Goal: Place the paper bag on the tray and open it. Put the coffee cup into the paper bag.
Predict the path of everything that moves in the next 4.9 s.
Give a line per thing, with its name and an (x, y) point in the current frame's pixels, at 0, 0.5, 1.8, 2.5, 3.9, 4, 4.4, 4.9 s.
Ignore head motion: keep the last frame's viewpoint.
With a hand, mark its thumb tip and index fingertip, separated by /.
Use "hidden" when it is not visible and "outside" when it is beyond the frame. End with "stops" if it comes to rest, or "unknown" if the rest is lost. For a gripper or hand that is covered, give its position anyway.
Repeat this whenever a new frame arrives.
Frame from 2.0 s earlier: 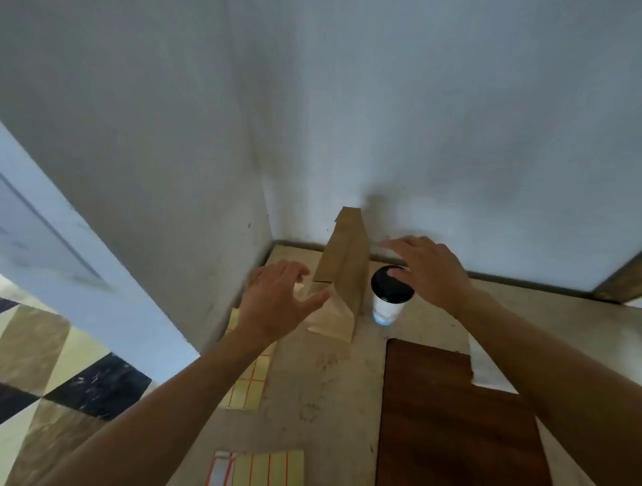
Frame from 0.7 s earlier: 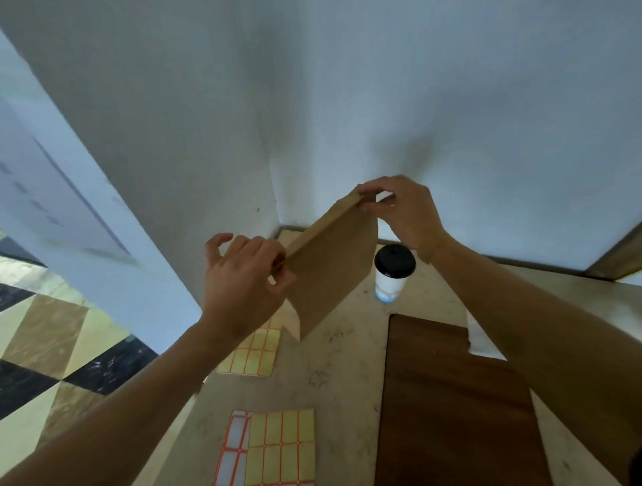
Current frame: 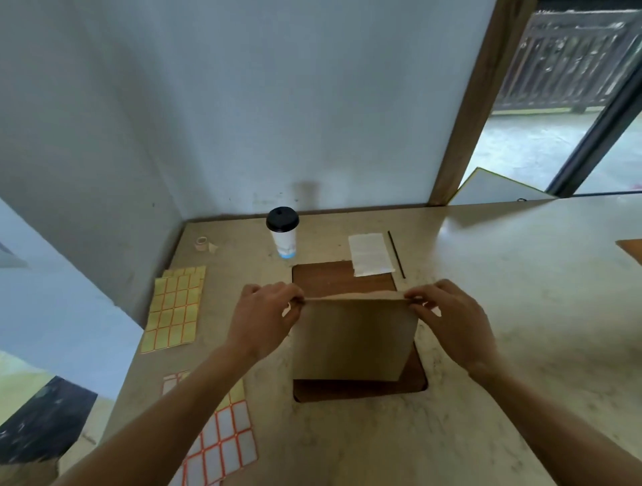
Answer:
brown paper bag: (354, 336) (357, 343) (355, 348) (354, 347) (353, 334) (353, 332) (357, 324) (358, 321)
left hand: (299, 303)/(303, 298) (306, 322)/(303, 308) (313, 344)/(313, 339) (331, 335)/(332, 326) (321, 356)/(329, 300) (324, 355)/(333, 298) (325, 352)/(334, 295) (322, 349)/(329, 289)
right hand: (412, 307)/(405, 297) (400, 314)/(397, 299) (380, 341)/(396, 339) (351, 345)/(344, 324) (364, 350)/(346, 291) (361, 341)/(343, 290) (329, 243)/(326, 229) (291, 233)/(286, 203)

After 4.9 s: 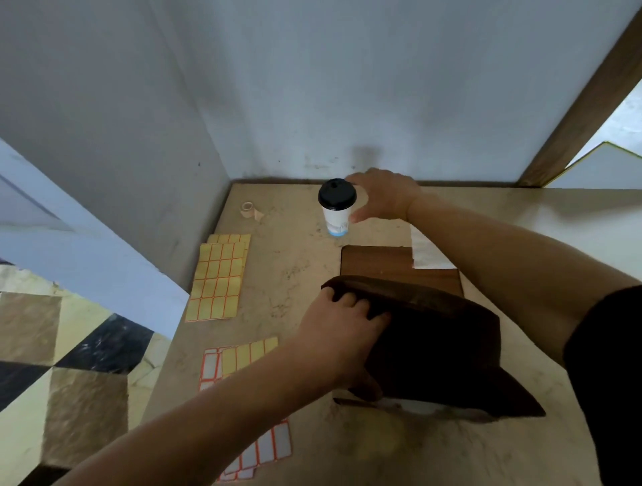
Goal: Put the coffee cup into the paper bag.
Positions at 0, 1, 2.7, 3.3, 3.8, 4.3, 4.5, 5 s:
brown paper bag: (426, 356) (430, 378) (408, 345) (413, 344) (409, 342) (405, 341) (406, 341) (404, 350)
white coffee cup with black lid: (337, 207) (334, 208) (404, 367) hidden hidden hidden hidden hidden
left hand: (377, 378)/(391, 304) (358, 359)/(376, 301) (378, 398)/(388, 305) (382, 415)/(403, 305) unknown
right hand: (348, 221)/(345, 180) (338, 218)/(326, 185) (398, 406)/(384, 320) (389, 398)/(368, 322) (377, 379)/(373, 349) (383, 376)/(376, 344) (366, 391)/(361, 327) (449, 410)/(430, 325)

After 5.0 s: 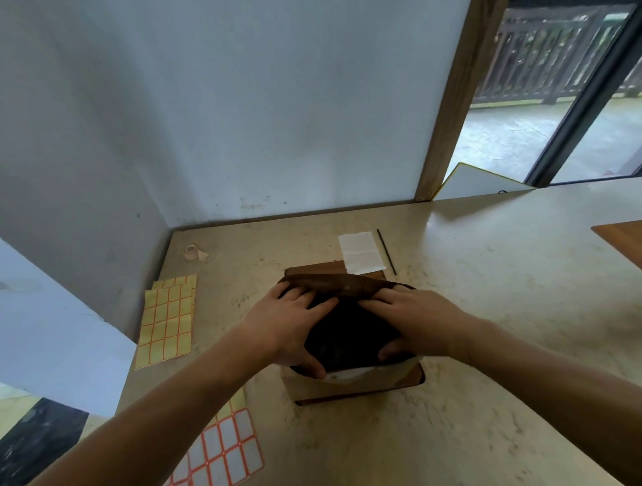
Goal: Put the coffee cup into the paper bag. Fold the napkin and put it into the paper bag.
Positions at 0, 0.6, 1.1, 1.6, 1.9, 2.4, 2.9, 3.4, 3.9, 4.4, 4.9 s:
white paper napkin: (361, 253) (361, 253) (361, 253) (361, 253) (361, 251) (361, 253) (361, 254) (359, 232) (359, 213) (345, 230) (361, 230)
left hand: (330, 366)/(342, 288) (332, 347)/(346, 282) (331, 251)/(335, 242) (340, 245)/(338, 243) (346, 249)/(345, 245) (347, 249)/(345, 247) (345, 245)/(345, 248) (341, 224)/(342, 224) (332, 187)/(333, 190) (320, 208)/(324, 205) (335, 239)/(332, 207)
right hand: (375, 352)/(352, 296) (377, 330)/(355, 282) (390, 236)/(388, 233) (379, 244)/(377, 238) (374, 249)/(372, 243) (372, 249)/(371, 243) (371, 248)/(373, 249) (372, 220)/(373, 220) (363, 207)/(364, 203) (353, 211)/(351, 214) (370, 207)/(370, 211)

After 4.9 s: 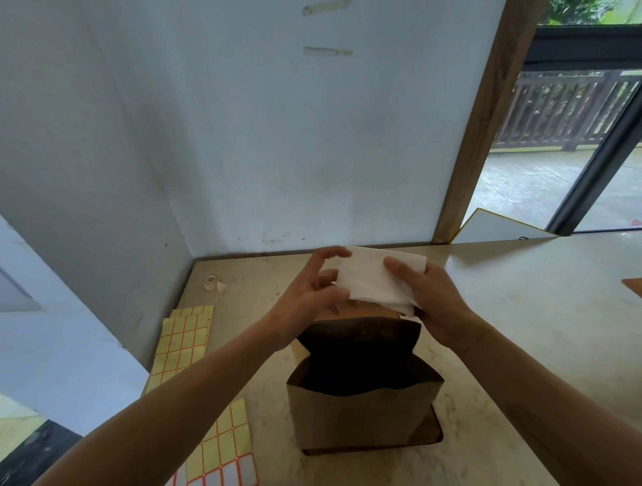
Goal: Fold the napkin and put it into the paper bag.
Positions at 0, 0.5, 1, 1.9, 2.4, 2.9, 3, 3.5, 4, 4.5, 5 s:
white paper napkin: (379, 278) (384, 280) (387, 275) (374, 280) (368, 282) (364, 297) (367, 306) (370, 353) (386, 389) hidden hidden
left hand: (353, 285)/(352, 254) (355, 288)/(352, 282) (362, 293)/(360, 281) (356, 249)/(363, 255) (347, 248)/(349, 252) (351, 258)/(351, 261) (359, 265)/(359, 266) (339, 334)/(332, 335) (340, 413)/(332, 370) (343, 418)/(352, 336) (333, 410)/(343, 338)
right hand: (388, 256)/(388, 259) (391, 259)/(388, 267) (391, 261)/(387, 270) (387, 247)/(377, 255) (389, 247)/(382, 269) (372, 277)/(365, 264) (361, 298)/(354, 280) (359, 337)/(359, 342) (369, 364)/(372, 367) (364, 359)/(371, 361) (358, 361)/(366, 353)

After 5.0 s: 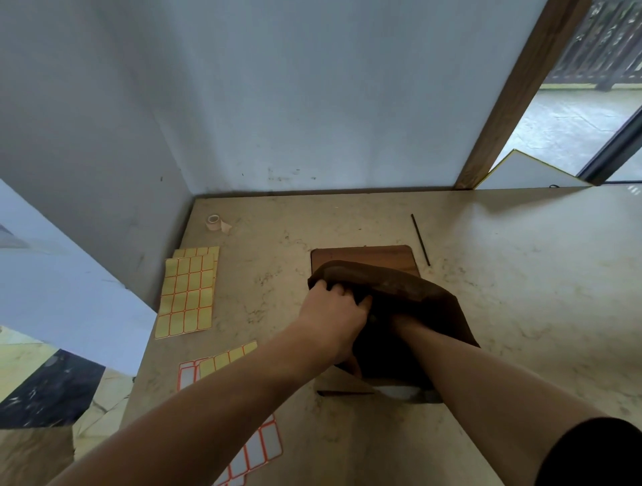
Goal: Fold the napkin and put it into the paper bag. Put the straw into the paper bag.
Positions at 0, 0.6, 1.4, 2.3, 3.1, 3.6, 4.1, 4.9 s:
brown paper bag: (389, 336) (384, 332) (387, 334) (373, 338) (373, 338) (373, 338) (373, 338) (380, 334)
thin black straw: (421, 240) (421, 240) (421, 240) (421, 240) (427, 239) (449, 187) (463, 169) hidden
left hand: (356, 361)/(368, 289) (359, 356)/(370, 287) (363, 350)/(395, 280) (404, 226)/(407, 226) (411, 226)/(415, 226) (418, 204)/(419, 204) (386, 237)/(385, 231) (365, 378)/(378, 305)
right hand: (380, 313)/(387, 304) (387, 331)/(379, 321) (440, 335)/(415, 299) (440, 248)/(445, 250) (443, 243)/(440, 246) (464, 177)/(464, 173) (466, 145)/(466, 124) (405, 317)/(397, 322)

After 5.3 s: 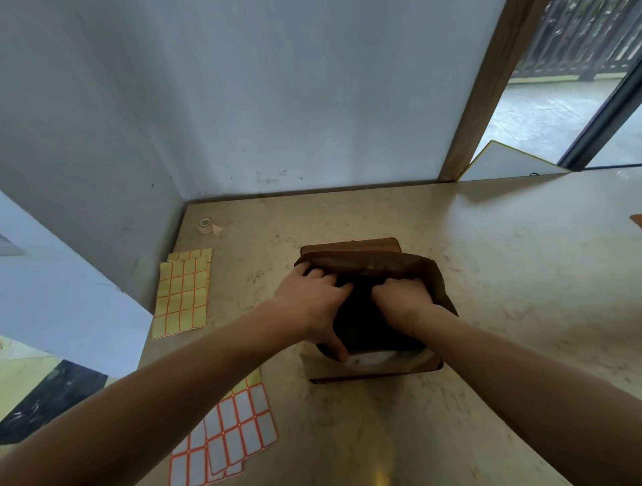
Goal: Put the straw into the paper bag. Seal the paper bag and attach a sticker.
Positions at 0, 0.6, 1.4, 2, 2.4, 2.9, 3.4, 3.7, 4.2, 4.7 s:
brown paper bag: (371, 319) (373, 318) (369, 320) (364, 319) (364, 330) (362, 327) (360, 338) stops
left hand: (352, 354)/(355, 284) (349, 348)/(353, 281) (345, 313)/(350, 264) (334, 337)/(330, 248) (326, 312)/(335, 273) (322, 291)/(336, 278) (343, 307)/(343, 302) (371, 315)/(362, 310) (336, 314)/(333, 314) (293, 314)/(297, 313)
right hand: (382, 298)/(380, 306) (378, 304)/(375, 308) (397, 295)/(384, 283) (407, 337)/(397, 245) (409, 307)/(404, 288) (405, 291)/(387, 269) (382, 315)/(372, 306) (378, 310)/(369, 308) (398, 309)/(386, 305) (423, 317)/(415, 307)

